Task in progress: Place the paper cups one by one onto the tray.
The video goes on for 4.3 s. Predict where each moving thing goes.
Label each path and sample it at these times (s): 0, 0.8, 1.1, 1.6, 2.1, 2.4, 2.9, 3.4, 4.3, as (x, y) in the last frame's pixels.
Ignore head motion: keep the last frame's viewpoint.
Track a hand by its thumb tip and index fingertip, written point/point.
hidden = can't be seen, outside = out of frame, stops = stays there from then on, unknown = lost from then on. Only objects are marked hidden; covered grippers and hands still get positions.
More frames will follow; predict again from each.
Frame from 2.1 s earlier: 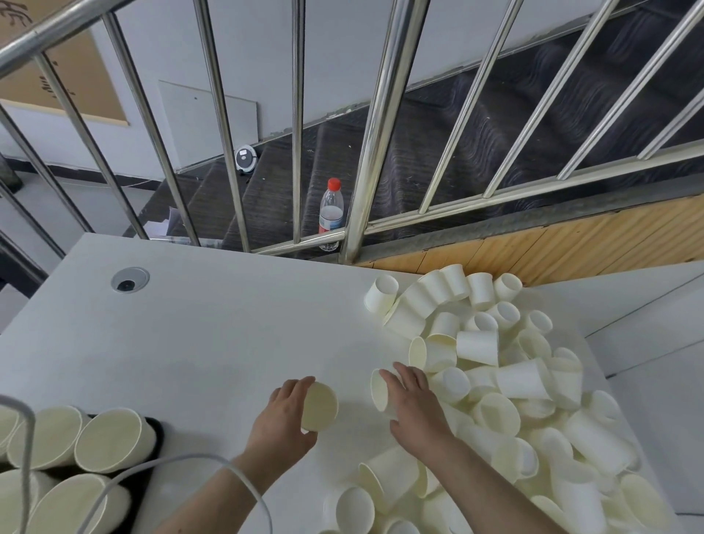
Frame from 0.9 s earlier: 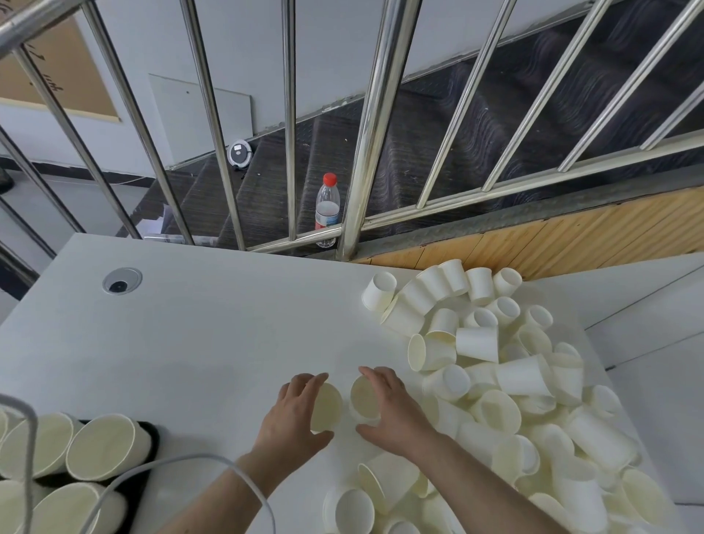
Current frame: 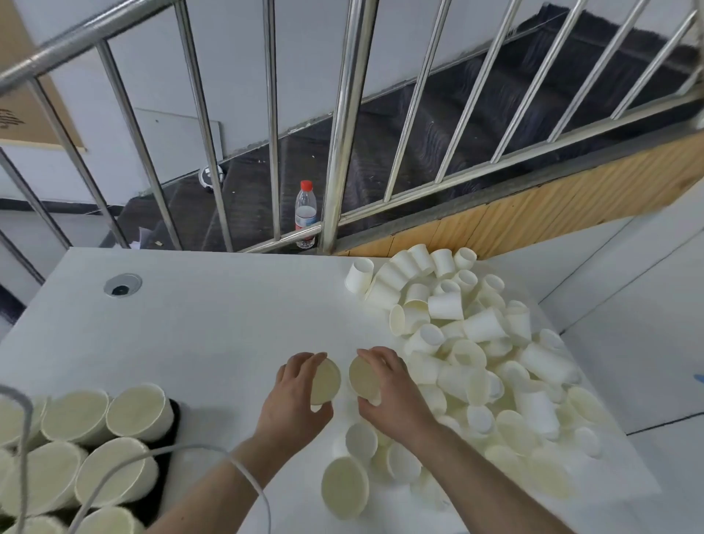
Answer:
white paper cup: (321, 381) (132, 528) outside outside outside outside outside outside outside
white paper cup: (366, 378) (225, 487) (104, 463) (16, 412) (17, 413) (23, 420) (25, 422) (4, 419) (4, 419)
left hand: (327, 401)/(323, 352) outside/(123, 500) outside outside outside outside outside (3, 463)/(20, 406) (340, 511)/(344, 452)
right hand: (360, 395)/(357, 347) outside/(195, 468) (51, 527)/(50, 446) outside outside outside outside (49, 449)/(62, 393) (385, 512)/(386, 454)

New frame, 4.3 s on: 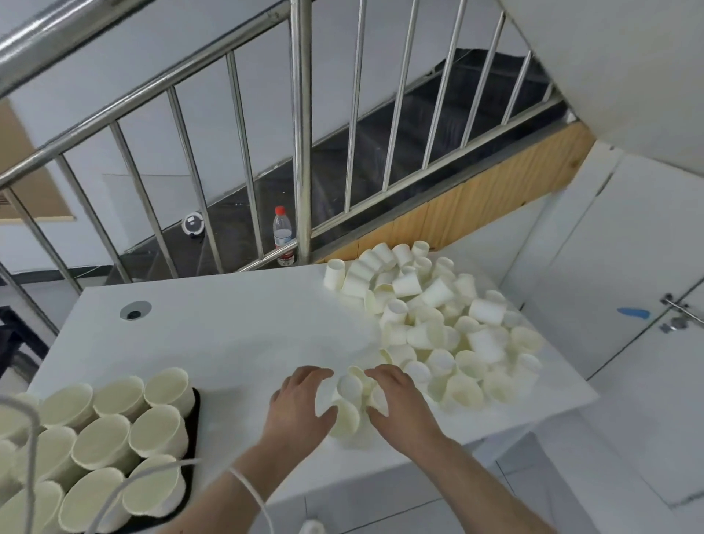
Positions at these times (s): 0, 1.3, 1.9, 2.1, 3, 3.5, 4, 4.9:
white paper cup: (334, 274) (334, 277) (323, 284) (320, 298) (307, 331) (308, 330) (309, 328) (305, 360)
white paper cup: (355, 286) (355, 286) (355, 286) (355, 286) (355, 292) (340, 294) (338, 321) (350, 350)
left hand: (334, 402)/(331, 367) (308, 298)/(300, 280) (313, 296)/(295, 276) (327, 300)/(306, 279) (310, 325)/(305, 300) (315, 325)/(307, 298) (311, 324)/(305, 298) (313, 368)/(300, 330)
right hand: (367, 403)/(363, 367) (334, 271)/(331, 255) (323, 273)/(320, 260) (325, 277)/(322, 268) (355, 286)/(347, 282) (339, 295)/(346, 291) (334, 325)/(330, 293) (347, 361)/(337, 321)

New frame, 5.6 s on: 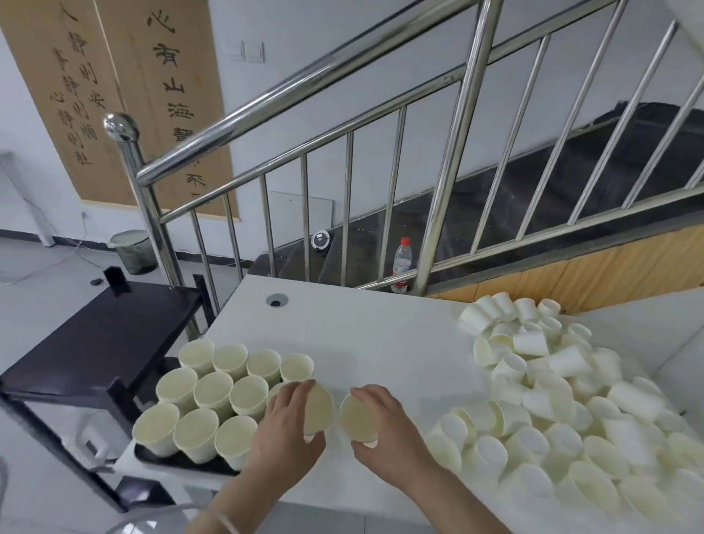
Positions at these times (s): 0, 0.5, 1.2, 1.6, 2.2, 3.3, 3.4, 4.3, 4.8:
white paper cup: (315, 408) (239, 414) (237, 432) (236, 435) (230, 435) stops
white paper cup: (359, 417) (275, 419) (267, 440) (267, 443) (274, 442) stops
white paper cup: (440, 454) (440, 454) (440, 454) (440, 454) hidden (417, 438) (404, 430) hidden hidden
white paper cup: (451, 431) (451, 431) (451, 431) (451, 431) (451, 431) (453, 434) (449, 432) (432, 397) (426, 412)
left hand: (322, 424)/(314, 372) (239, 426)/(239, 375) (239, 440)/(245, 400) (240, 437)/(244, 404) (344, 435)/(348, 404) (426, 447)/(425, 405) (413, 436)/(412, 395) (435, 412)/(419, 368) (433, 420)/(428, 382)
right hand: (354, 434)/(350, 384) (267, 434)/(272, 387) (263, 450)/(268, 407) (264, 450)/(269, 409) (390, 444)/(390, 402) (464, 441)/(451, 406) (455, 437)/(445, 401) (455, 378)/(449, 367) (432, 396)/(431, 391)

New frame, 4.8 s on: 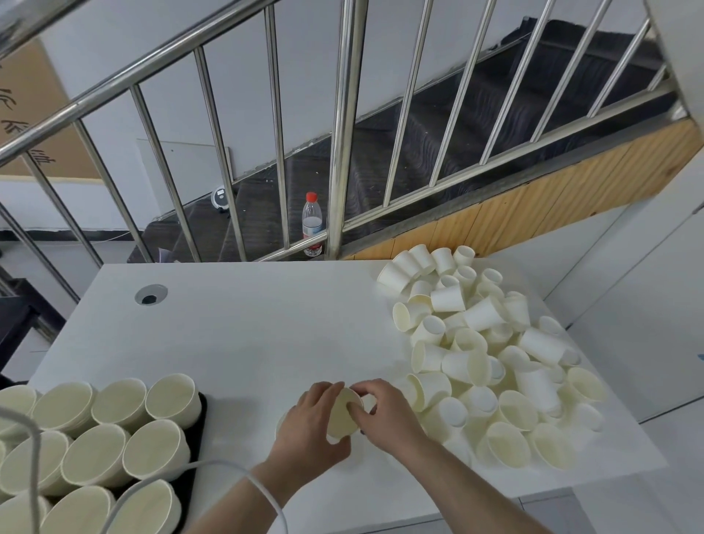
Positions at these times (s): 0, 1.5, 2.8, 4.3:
white paper cup: hidden (273, 479) outside outside
white paper cup: (344, 413) (315, 438) outside outside
left hand: (349, 434)/(343, 381) (280, 484)/(279, 421) outside (78, 517)/(81, 469)
right hand: (348, 400)/(347, 391) (316, 456)/(300, 398) outside (130, 523)/(120, 464)

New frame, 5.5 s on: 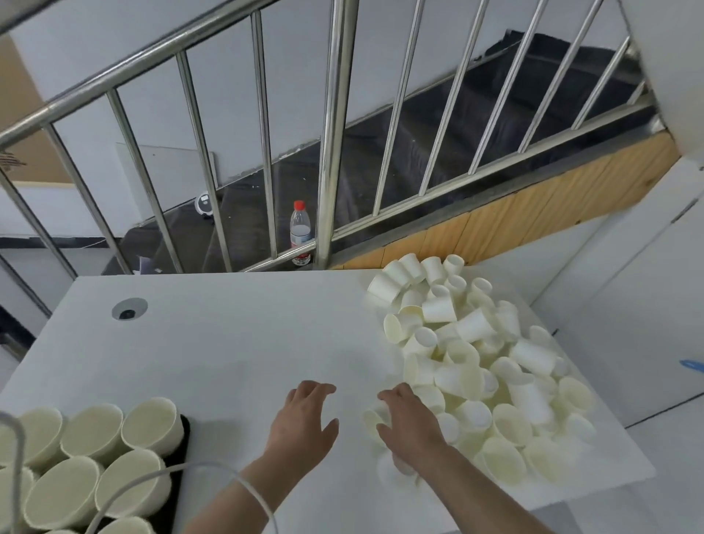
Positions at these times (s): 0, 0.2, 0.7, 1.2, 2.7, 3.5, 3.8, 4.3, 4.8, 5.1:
white paper cup: (380, 422) (378, 421) (344, 397) (321, 421) (318, 420) (321, 414) (319, 421) (309, 531) outside outside
white paper cup: (396, 468) (396, 468) (396, 468) (394, 455) (379, 400) (367, 412) (365, 413) (357, 501) outside outside
left hand: (337, 409)/(334, 376) (330, 398)/(329, 369) (352, 417)/(334, 361) (326, 438)/(320, 391) (379, 420)/(371, 366) (323, 429)/(330, 384) (324, 437)/(326, 386) (318, 533)/(311, 460) outside/(137, 525) outside/(22, 527)
right hand: (377, 418)/(377, 389) (376, 409)/(372, 390) (351, 384)/(343, 379) (383, 469)/(375, 412) (398, 396)/(387, 388) (362, 428)/(354, 384) (357, 429)/(351, 381) (353, 520)/(339, 454) outside/(178, 495) outside/(71, 509)

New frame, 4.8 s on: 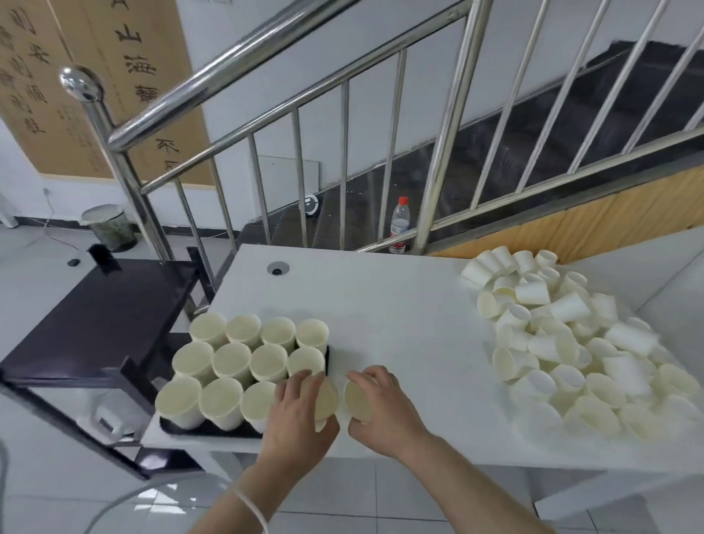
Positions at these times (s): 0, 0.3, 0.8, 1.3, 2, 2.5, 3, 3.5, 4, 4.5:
white paper cup: (320, 399) (252, 389) (248, 398) (250, 395) (261, 403) hidden hidden hidden hidden hidden
white paper cup: (361, 399) (292, 390) (282, 400) (285, 401) (300, 407) hidden hidden hidden hidden hidden
white paper cup: (514, 363) (514, 363) (514, 363) (514, 363) (514, 363) (514, 363) (514, 363) (501, 360) (482, 336) (447, 311)
left hand: (332, 423)/(323, 379) (268, 412)/(263, 364) (270, 409)/(265, 365) (267, 405)/(263, 366) (432, 399)/(426, 364) (500, 384)/(492, 354) (489, 342)/(484, 320) (487, 346)/(477, 320) (490, 340)/(480, 310) (454, 316)/(443, 290)
right hand: (353, 415)/(347, 368) (293, 409)/(288, 360) (285, 411)/(285, 367) (287, 412)/(288, 372) (444, 403)/(442, 364) (513, 390)/(510, 357) (508, 359)/(494, 333) (510, 342)/(492, 333) (491, 325)/(486, 318) (493, 296)/(496, 290)

